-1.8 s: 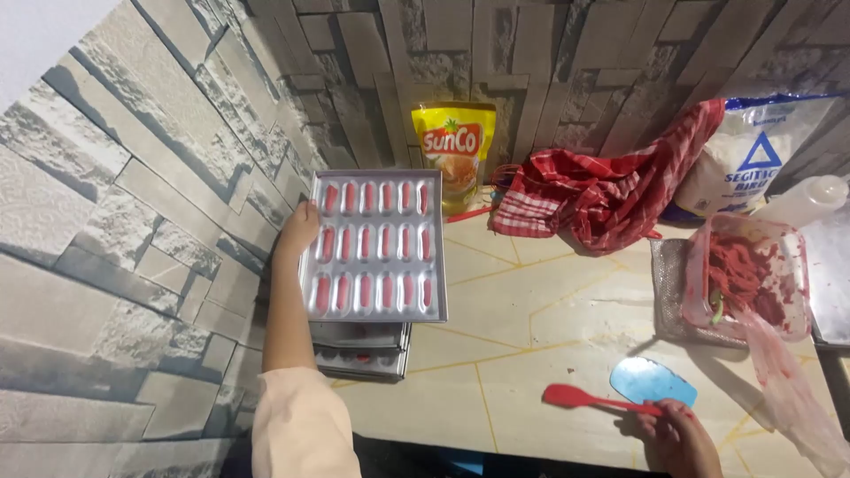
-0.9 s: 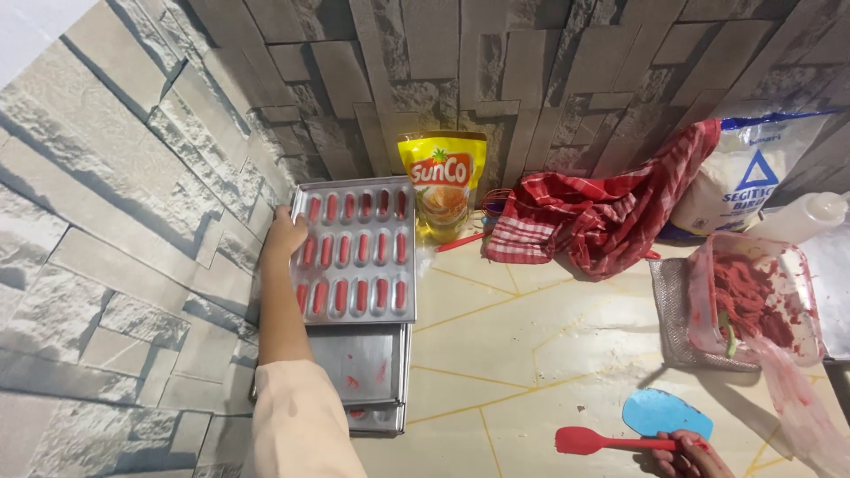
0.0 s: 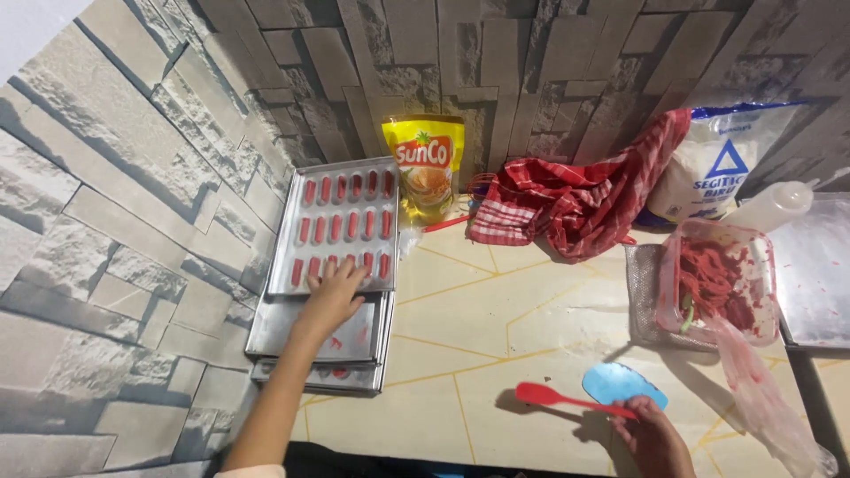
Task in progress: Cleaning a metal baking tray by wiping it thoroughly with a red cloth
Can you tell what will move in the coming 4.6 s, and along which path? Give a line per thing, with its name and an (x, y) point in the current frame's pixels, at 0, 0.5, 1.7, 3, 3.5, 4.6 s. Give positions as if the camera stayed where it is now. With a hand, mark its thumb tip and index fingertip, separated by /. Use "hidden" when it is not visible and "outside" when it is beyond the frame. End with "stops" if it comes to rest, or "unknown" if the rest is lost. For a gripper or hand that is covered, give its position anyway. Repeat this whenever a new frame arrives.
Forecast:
small red silicone spatula: (574, 401) (598, 388) (588, 216) stops
flat metal baking tray with red smears: (325, 327) (325, 327) (306, 329) (287, 385) (341, 432) (525, 347)
left hand: (362, 300)/(367, 271) (332, 283)/(350, 273) (337, 365)/(343, 353) (325, 462)/(369, 419) outside (534, 425)/(556, 435)
right hand: (638, 406)/(635, 407) (674, 403)/(669, 407) (469, 268)/(468, 251) (371, 254)/(371, 225) (424, 252)/(427, 232) (673, 384)/(660, 364)

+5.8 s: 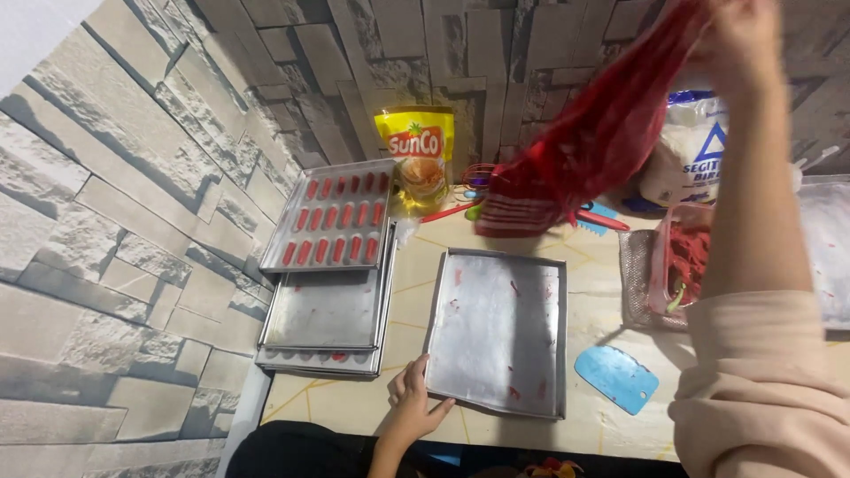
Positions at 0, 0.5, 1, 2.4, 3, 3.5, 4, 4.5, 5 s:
red checked cloth: (595, 139) (625, 157) (683, 191) (580, 295) (567, 302) (571, 293) (566, 300) (571, 307) (576, 299)
left hand: (453, 403)/(427, 358) (453, 401)/(431, 361) (460, 410)/(438, 357) (471, 400)/(448, 345) (470, 398)/(446, 343) (471, 401)/(440, 340) (474, 398)/(441, 337) (450, 349)/(434, 317) (451, 304)/(450, 291)

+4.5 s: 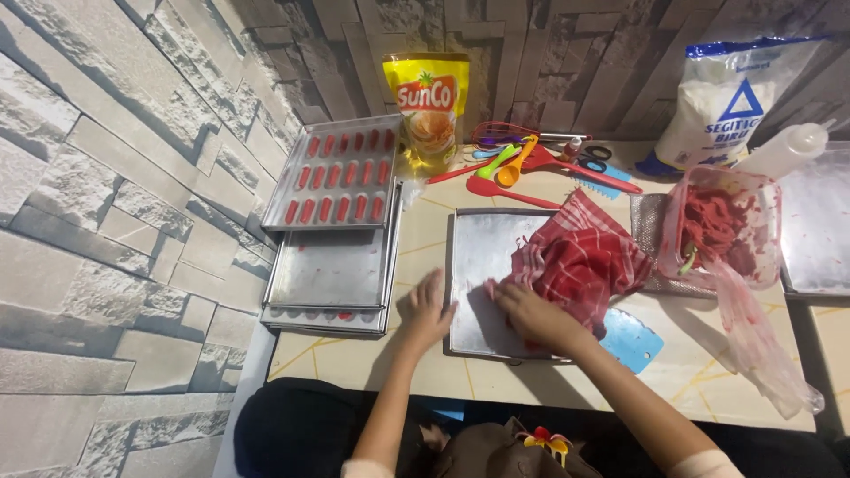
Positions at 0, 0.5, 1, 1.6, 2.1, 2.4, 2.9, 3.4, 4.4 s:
red checked cloth: (580, 263) (584, 256) (584, 260) (582, 249) (579, 262) (596, 261) (576, 274) (571, 245) (557, 273)
left hand: (457, 303)/(441, 271) (459, 259)/(457, 247) (458, 262)/(455, 249) (457, 261)/(454, 249) (457, 260)/(454, 249) (452, 265)/(450, 249) (445, 270)/(438, 239) (445, 267)/(440, 239) (447, 262)/(442, 238)
right hand: (513, 314)/(489, 296) (484, 266)/(467, 247) (493, 303)/(471, 291) (490, 251)/(472, 233) (515, 302)/(491, 294) (636, 196)/(620, 175) (566, 218)/(554, 209) (455, 220)/(453, 209) (540, 281)/(549, 252)

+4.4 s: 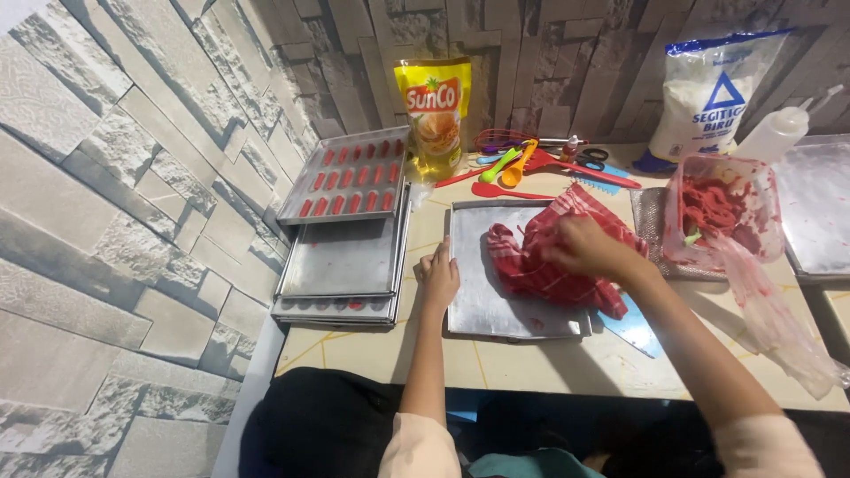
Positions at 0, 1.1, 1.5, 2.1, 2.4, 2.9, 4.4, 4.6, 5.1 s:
red checked cloth: (560, 255) (572, 233) (568, 234) (572, 233) (583, 235) (565, 233) (569, 230) (573, 229) (562, 228)
right hand: (544, 262)/(551, 236) (483, 250)/(477, 243) (465, 236)/(462, 232) (477, 218)/(473, 209) (500, 216)/(500, 212) (472, 250)/(461, 242) (498, 246)/(483, 233) (494, 222)/(482, 206) (474, 248)/(459, 237)

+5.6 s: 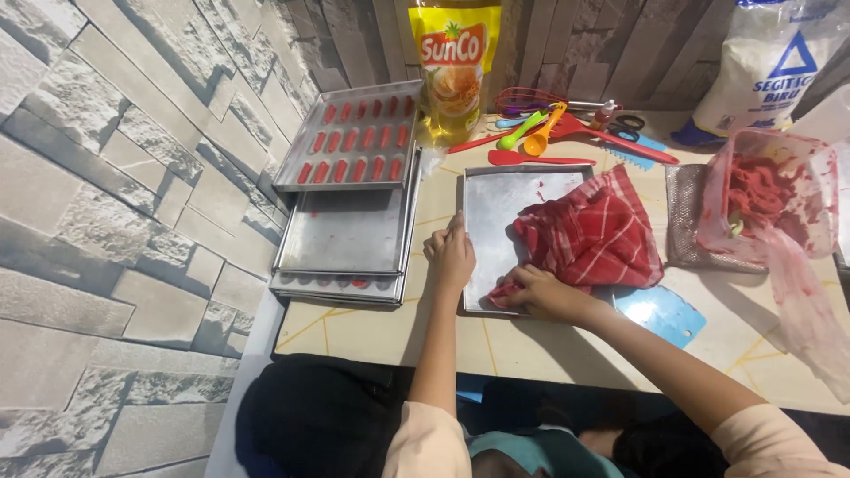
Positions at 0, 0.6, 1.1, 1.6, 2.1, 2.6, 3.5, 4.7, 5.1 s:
red checked cloth: (588, 236) (591, 229) (587, 239) (594, 229) (585, 237) (588, 240) (594, 217) (592, 214) (597, 210)
right hand: (515, 303)/(493, 303) (497, 268)/(477, 260) (505, 308)/(480, 303) (499, 253)/(474, 247) (506, 297)/(475, 296) (520, 306)/(491, 312) (496, 209)/(478, 198) (486, 197)/(473, 179) (508, 191)/(498, 177)

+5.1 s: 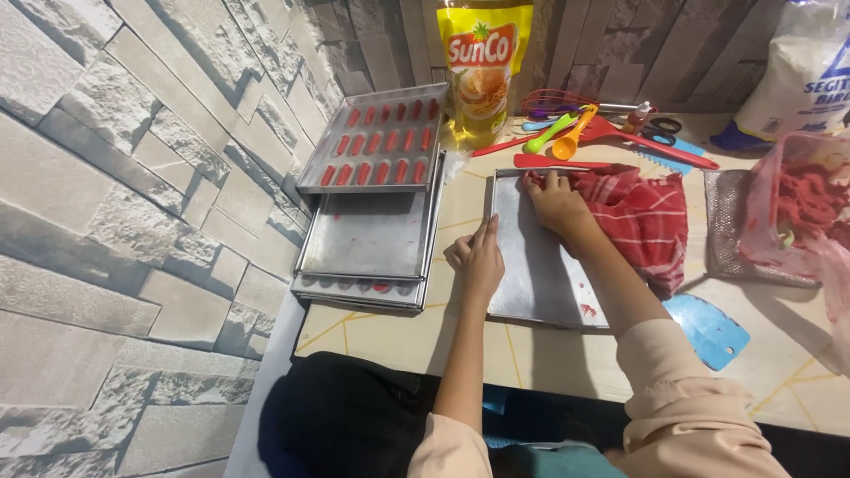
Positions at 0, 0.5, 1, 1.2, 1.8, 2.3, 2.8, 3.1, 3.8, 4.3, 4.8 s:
red checked cloth: (634, 219) (642, 223) (629, 248) (634, 248) (629, 228) (630, 226) (632, 221) (645, 221) (627, 247) (629, 230) (629, 229)
right hand: (537, 197)/(526, 183) (552, 207)/(541, 189) (568, 312)/(537, 313) (589, 317)/(554, 317) (531, 237)/(507, 228) (518, 201)/(503, 189) (534, 194)/(526, 181) (561, 198)/(559, 186) (550, 297)/(520, 298) (524, 217)/(498, 210) (519, 210)/(496, 198)

